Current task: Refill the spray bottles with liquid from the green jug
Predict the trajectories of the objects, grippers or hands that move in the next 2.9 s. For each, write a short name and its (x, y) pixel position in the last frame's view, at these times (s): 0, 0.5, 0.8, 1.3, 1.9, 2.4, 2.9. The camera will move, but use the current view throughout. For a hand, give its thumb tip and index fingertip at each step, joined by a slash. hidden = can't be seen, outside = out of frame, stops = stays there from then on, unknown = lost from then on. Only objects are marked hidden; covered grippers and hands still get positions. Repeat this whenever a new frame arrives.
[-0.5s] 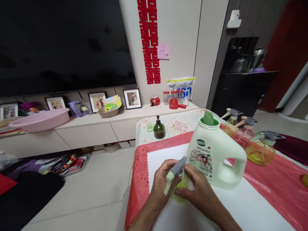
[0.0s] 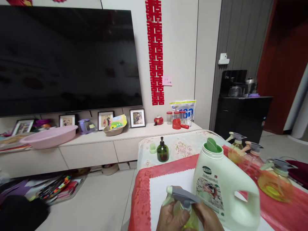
yellow spray bottle with grey trigger head: (186, 213) (187, 211) (186, 211) (184, 212) (187, 216) (190, 214) (200, 218)
left hand: (186, 211)/(187, 198) (190, 213)/(190, 200) (193, 208)/(186, 197) (192, 210)/(187, 197) (191, 206)/(187, 200) outside/(182, 192) outside/(198, 210)
right hand: (183, 228)/(179, 200) (182, 229)/(178, 192) (182, 225)/(179, 191) (183, 227)/(182, 189) outside/(181, 187) outside/(188, 183) outside/(197, 193)

